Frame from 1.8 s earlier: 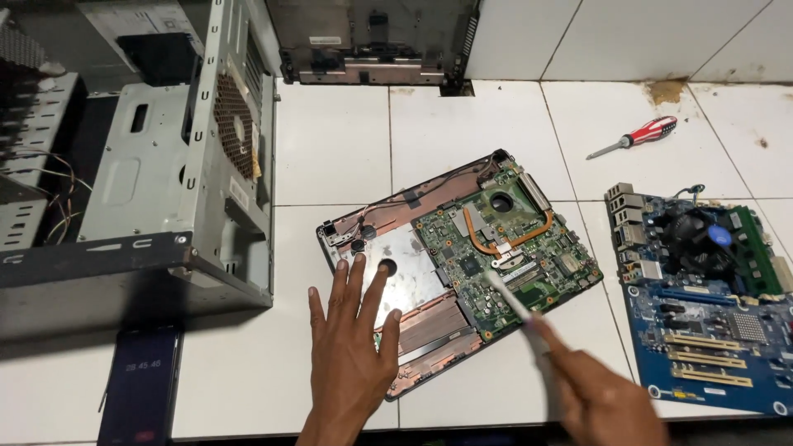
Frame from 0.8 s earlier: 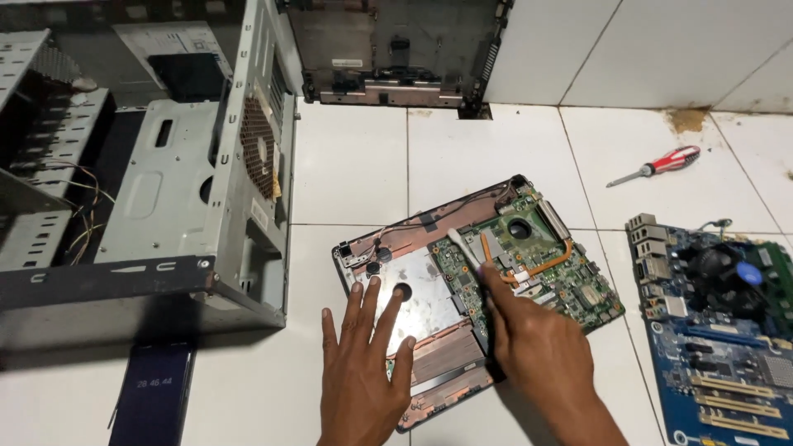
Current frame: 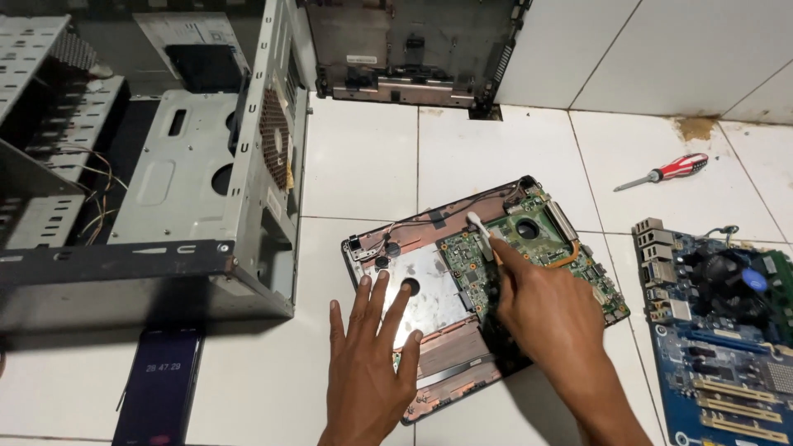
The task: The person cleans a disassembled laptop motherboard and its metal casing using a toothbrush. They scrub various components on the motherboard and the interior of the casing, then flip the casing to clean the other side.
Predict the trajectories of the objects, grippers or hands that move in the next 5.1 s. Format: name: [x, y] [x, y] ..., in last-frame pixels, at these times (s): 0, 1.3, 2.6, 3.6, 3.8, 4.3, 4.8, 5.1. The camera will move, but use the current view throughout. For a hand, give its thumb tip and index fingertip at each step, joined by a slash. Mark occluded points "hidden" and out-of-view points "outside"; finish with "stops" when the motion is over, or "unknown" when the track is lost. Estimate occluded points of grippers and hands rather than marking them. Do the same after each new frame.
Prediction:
white toothbrush with purple grip: [489, 243] [483, 286] hidden [623, 334] [628, 334] [664, 320] [616, 336] [564, 368]
right hand: [511, 282]/[497, 239] [519, 342]/[495, 290] unknown

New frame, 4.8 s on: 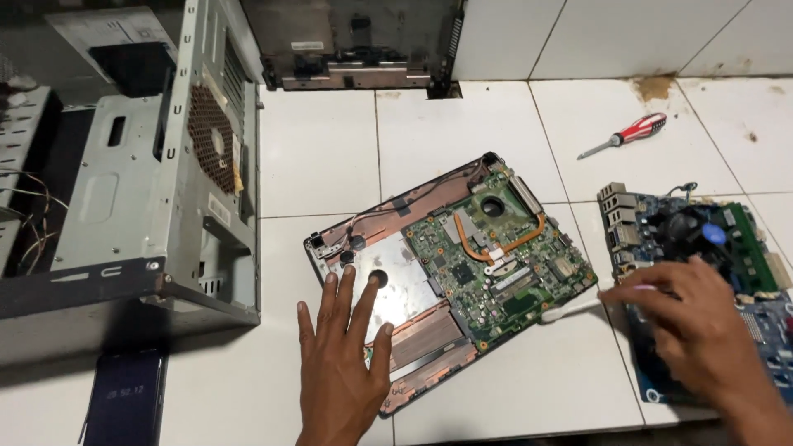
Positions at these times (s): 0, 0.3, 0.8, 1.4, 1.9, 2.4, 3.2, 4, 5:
white toothbrush with purple grip: [587, 305] [538, 342] [457, 378] [404, 373] [397, 313] [359, 277] [322, 268] [324, 275] [448, 259]
left hand: [386, 327]/[377, 279] [386, 327]/[376, 278] [342, 326]/[346, 283] [323, 333]/[331, 292] [318, 324]/[319, 286] [329, 323]/[287, 273] [337, 322]/[280, 269] [330, 319]/[273, 271] [336, 327]/[277, 268]
right hand: [653, 325]/[596, 307] [587, 353]/[557, 334] [494, 402]/[468, 381] [480, 417]/[421, 370] [441, 356]/[409, 315] [389, 318]/[370, 281] [346, 320]/[331, 276] [336, 317]/[332, 286] [457, 302]/[448, 267]

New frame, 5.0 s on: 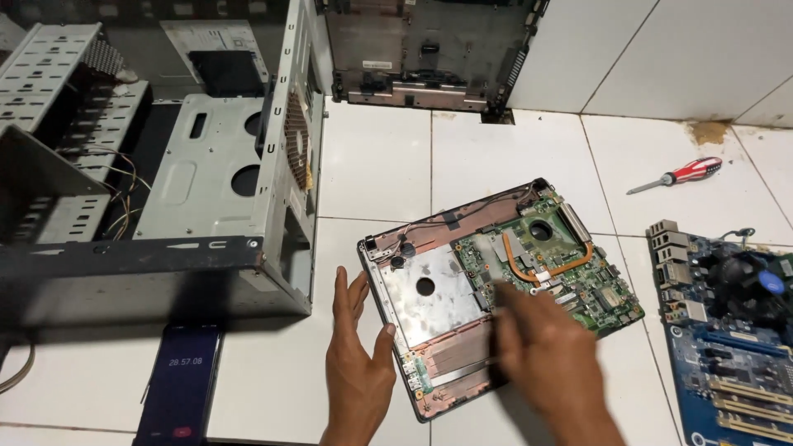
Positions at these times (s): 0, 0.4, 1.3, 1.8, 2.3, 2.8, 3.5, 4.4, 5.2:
white toothbrush with purple grip: [498, 275] [517, 250] [501, 244] [504, 240] [552, 221] [570, 234] [561, 332] [558, 368] [536, 368]
open laptop casing with green motherboard: [496, 295] [496, 295] [496, 295] [496, 295] [496, 295] [496, 295] [496, 295] [499, 292] [487, 279]
left hand: [387, 329]/[339, 267] [387, 328]/[336, 268] [387, 324]/[335, 265] [388, 326]/[337, 265] [387, 327]/[337, 266] [388, 327]/[338, 267] [390, 329]/[403, 296] [538, 373]/[508, 313] [504, 370]/[483, 304]
right hand: [505, 318]/[498, 284] [543, 290]/[532, 256] [515, 277]/[507, 243] [518, 269]/[511, 242] [564, 257]/[562, 234] [584, 277]/[578, 248] [583, 386]/[563, 347] [587, 421]/[572, 387] [562, 425]/[544, 382]

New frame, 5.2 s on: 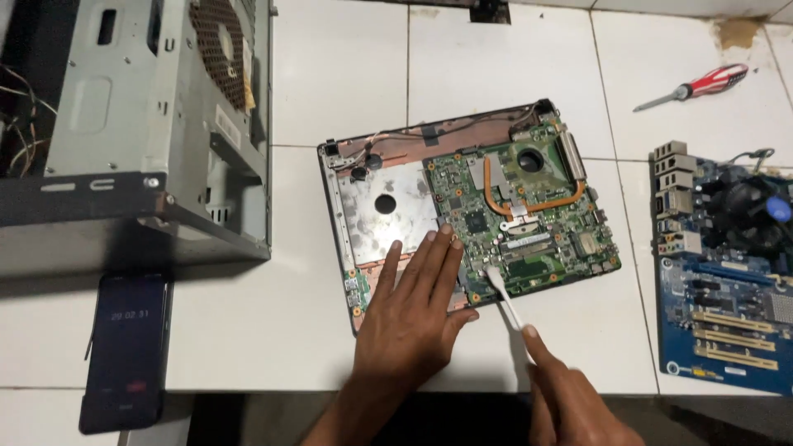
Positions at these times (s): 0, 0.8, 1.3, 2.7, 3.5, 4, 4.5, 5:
white toothbrush with purple grip: [513, 312] [481, 284] [487, 303] [515, 292] [553, 244] [575, 229] [594, 267] [595, 295]
left hand: [479, 315]/[458, 246] [460, 308]/[446, 241] stops
right hand: [536, 369]/[520, 327] [496, 349]/[489, 301] [501, 373]/[495, 314] [546, 344]/[541, 310] [604, 258]/[583, 235] [608, 232]/[620, 222] [629, 285]/[641, 280] [614, 325]/[630, 315]

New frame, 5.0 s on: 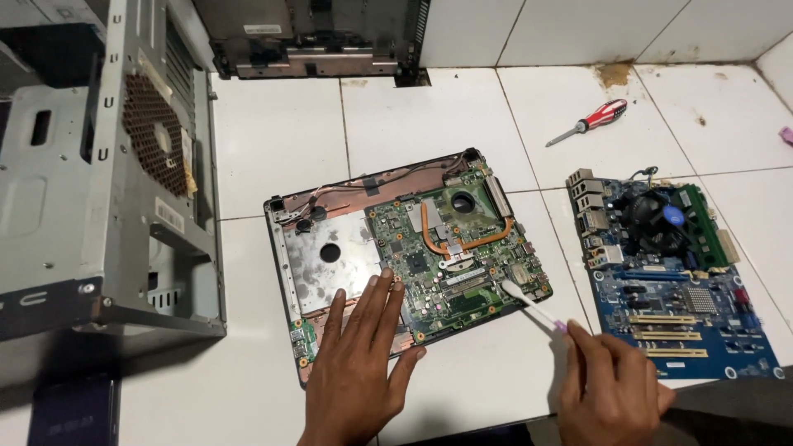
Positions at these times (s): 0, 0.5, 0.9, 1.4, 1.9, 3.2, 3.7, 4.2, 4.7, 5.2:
white toothbrush with purple grip: [541, 312] [520, 317] [553, 272] [551, 280] [549, 272] [558, 321] [574, 310] [557, 315] [486, 334] [454, 340]
right hand: [562, 338]/[574, 326] [530, 349]/[534, 332] [583, 312]/[571, 278] [590, 326]/[577, 289] [573, 319]/[569, 289] [576, 361]/[575, 335] [618, 324]/[605, 302] [600, 319]/[589, 302] [520, 352]/[509, 331] [497, 357]/[485, 332]

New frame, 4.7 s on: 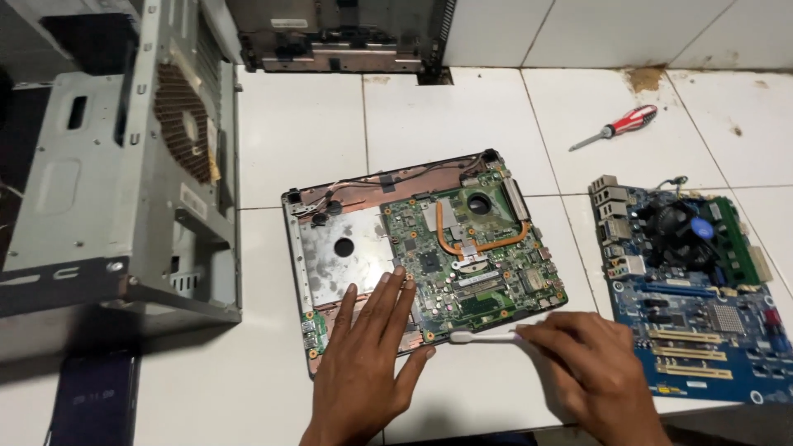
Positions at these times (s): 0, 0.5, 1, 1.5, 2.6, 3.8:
white toothbrush with purple grip: [496, 337] [462, 341] [431, 340] [424, 316] [448, 312] [440, 247]
right hand: [530, 357]/[519, 335] [505, 361]/[495, 335] [459, 389]/[447, 360] [430, 364]/[438, 353] [480, 359]/[462, 317] [458, 307]/[447, 262]

